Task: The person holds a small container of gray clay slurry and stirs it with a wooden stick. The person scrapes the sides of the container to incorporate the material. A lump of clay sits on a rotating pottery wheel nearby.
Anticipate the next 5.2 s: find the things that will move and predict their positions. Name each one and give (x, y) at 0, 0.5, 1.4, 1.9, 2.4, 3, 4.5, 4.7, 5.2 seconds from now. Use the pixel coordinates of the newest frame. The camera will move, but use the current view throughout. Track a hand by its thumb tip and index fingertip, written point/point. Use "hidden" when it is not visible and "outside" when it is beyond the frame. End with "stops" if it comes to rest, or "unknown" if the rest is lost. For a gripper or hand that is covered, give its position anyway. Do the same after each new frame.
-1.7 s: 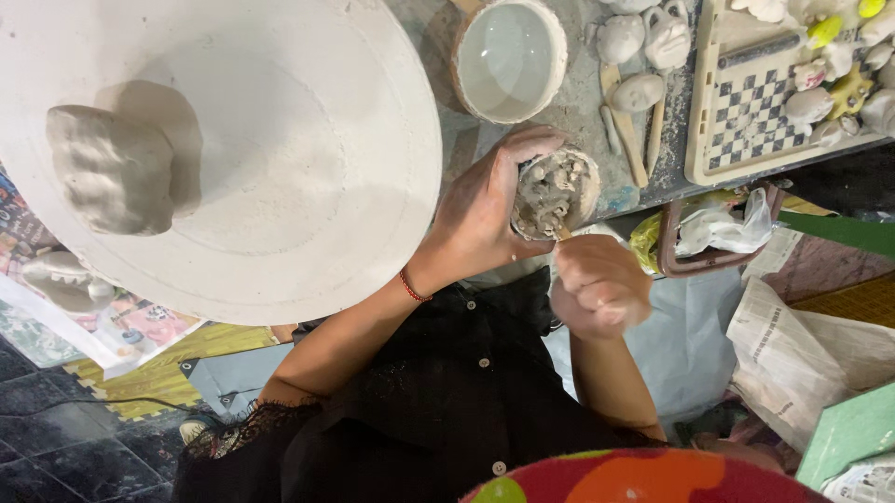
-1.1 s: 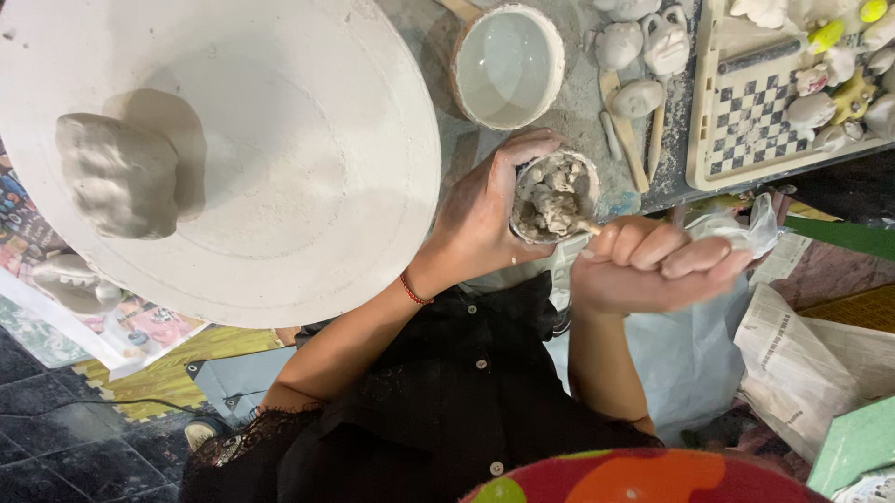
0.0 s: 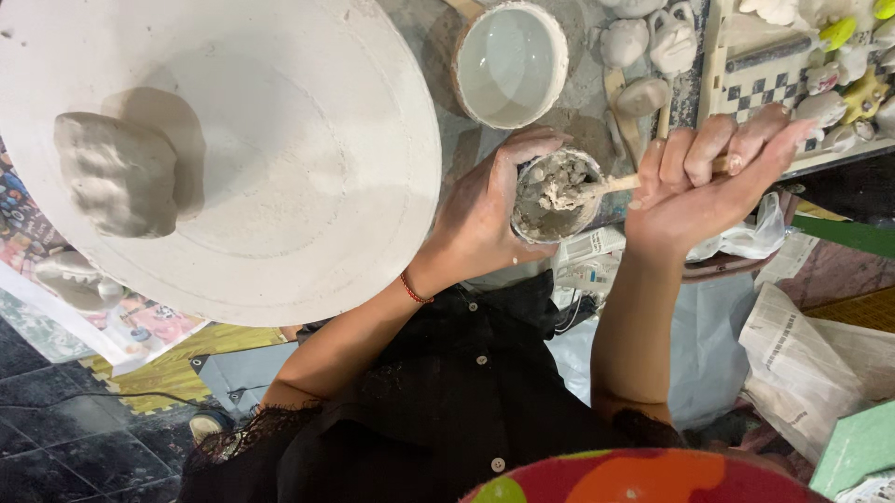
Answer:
wooden stirring stick: (636, 180) (659, 174) (659, 176) (657, 176) (665, 209) (646, 225) (670, 227) (631, 222) (657, 217)
right hand: (804, 152)/(726, 166) (844, 253)/(782, 212) (790, 245)/(722, 159) (761, 235)/(711, 137) (702, 203)/(674, 210) (679, 225)/(667, 221) (727, 236)/(698, 219) (670, 221)/(652, 222) (700, 215)/(680, 216)

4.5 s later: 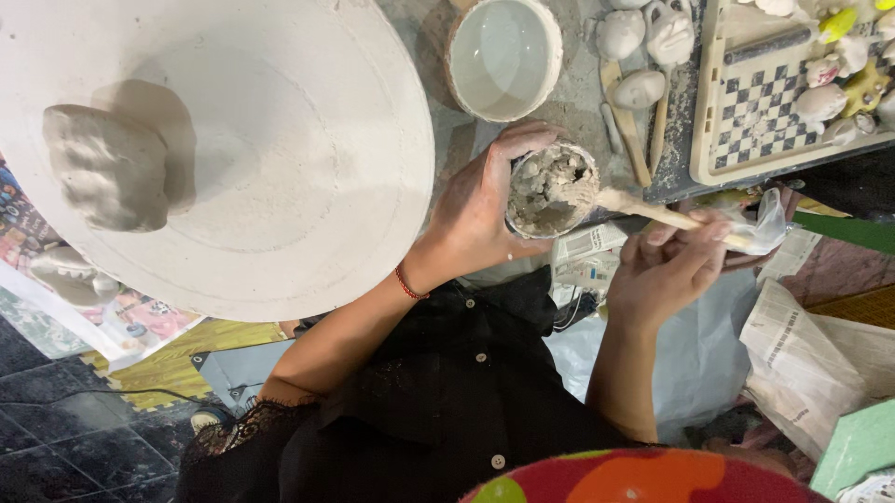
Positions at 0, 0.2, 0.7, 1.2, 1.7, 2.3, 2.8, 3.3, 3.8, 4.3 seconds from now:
wooden stirring stick: (671, 218) (630, 212) (657, 208) (672, 220) (718, 228) (641, 221) (644, 216) (676, 217) (628, 204) (654, 214)
right hand: (729, 226)/(700, 209) (670, 211)/(652, 213) (701, 205)/(681, 206) (716, 228)/(701, 218) (744, 234)/(718, 228) (649, 224)/(661, 205) (660, 221)/(656, 218) (683, 220)/(690, 212) (634, 199)/(634, 199) (670, 219)/(660, 217)

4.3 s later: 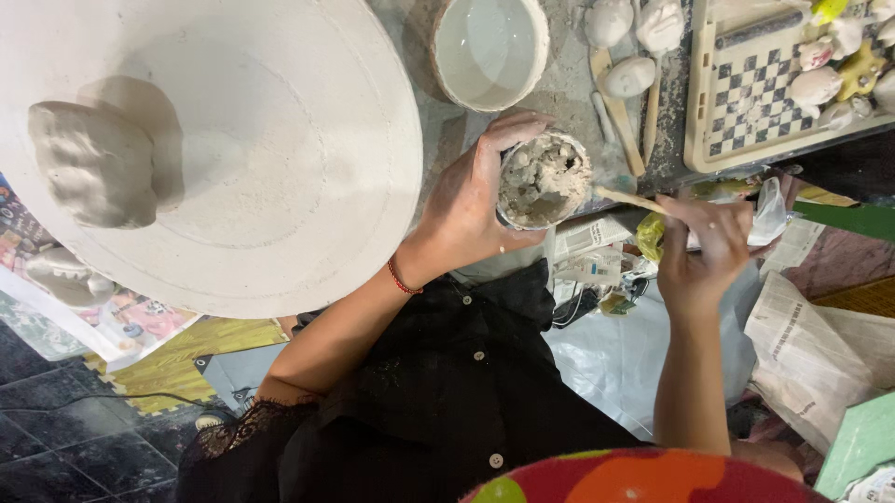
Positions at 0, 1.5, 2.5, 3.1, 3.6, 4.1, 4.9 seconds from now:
wooden stirring stick: (654, 207) (573, 219) (594, 224) (551, 218) (565, 227) (559, 236) (615, 219)
right hand: (670, 211)/(661, 209) (576, 229)/(573, 221) (622, 247)/(582, 216) (585, 245)/(570, 225) (614, 266)/(580, 232) (594, 263)/(562, 234) (662, 262)/(628, 220)

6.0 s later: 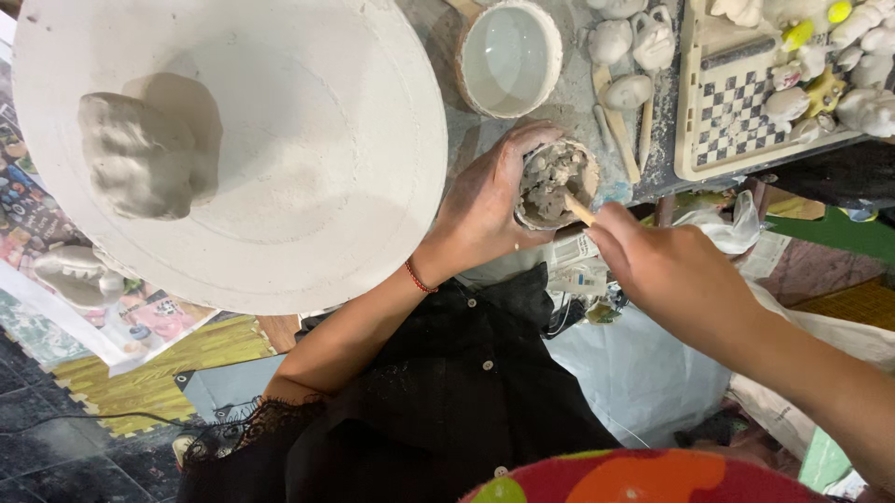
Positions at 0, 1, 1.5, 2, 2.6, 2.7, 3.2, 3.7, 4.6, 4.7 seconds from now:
wooden stirring stick: (593, 221) (608, 200) (601, 224) (595, 216) (611, 208) (615, 209) (603, 207) (603, 211) (618, 208) (606, 210)
right hand: (598, 241)/(607, 225) (626, 245)/(612, 208) (649, 279)/(609, 237) (601, 244)/(602, 225) (653, 263)/(620, 229) (659, 256)/(627, 222) (639, 240)/(606, 212) (647, 270)/(618, 219) (623, 238)/(628, 209) (644, 255)/(624, 213)

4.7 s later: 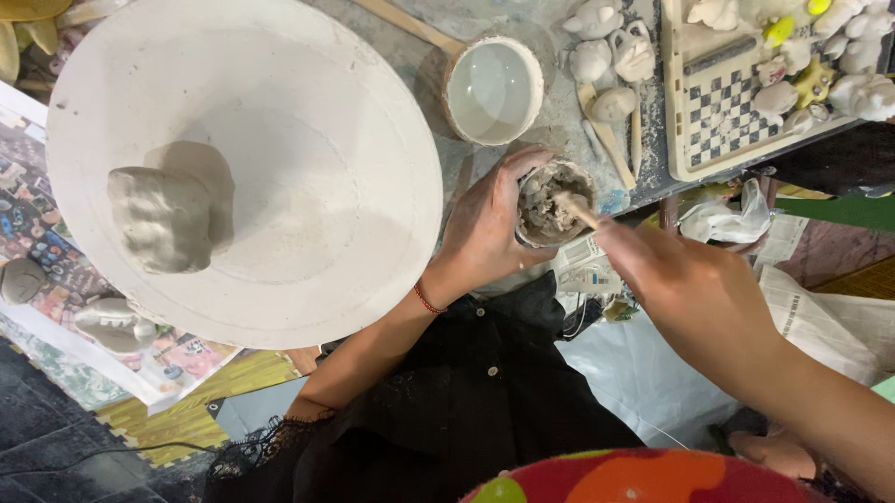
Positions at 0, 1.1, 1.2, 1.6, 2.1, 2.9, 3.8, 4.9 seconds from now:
wooden stirring stick: (596, 224) (590, 238) (593, 241) (585, 215) (581, 242) (589, 252) (594, 230) (577, 242)
right hand: (636, 264)/(613, 225) (708, 294)/(648, 313) (712, 297)/(652, 305) (673, 249)/(635, 274) (666, 326)/(614, 318) (706, 321)/(625, 328) (714, 333)/(632, 305) (654, 306)/(607, 315)

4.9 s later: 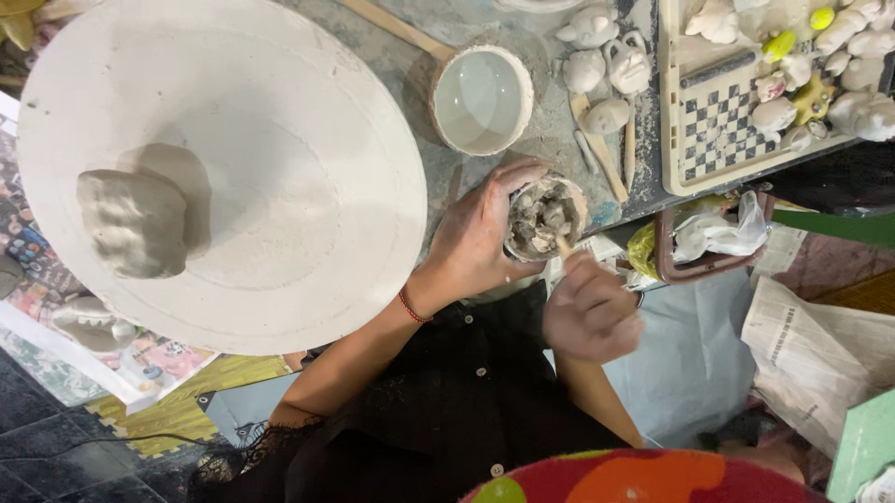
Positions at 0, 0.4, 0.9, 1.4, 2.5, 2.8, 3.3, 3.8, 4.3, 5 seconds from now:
wooden stirring stick: (566, 251) (590, 276) (580, 229) (609, 250) (597, 245) (594, 241) (605, 250) (636, 258) (652, 266) (593, 217)
right hand: (642, 321)/(595, 326) (731, 324)/(659, 328) (713, 255)/(648, 265) (733, 287)/(679, 295) (629, 267)/(606, 246) (612, 263)/(601, 239) (614, 260)/(611, 251) (638, 259)/(643, 263) (660, 270)/(664, 268) (597, 234)/(604, 220)

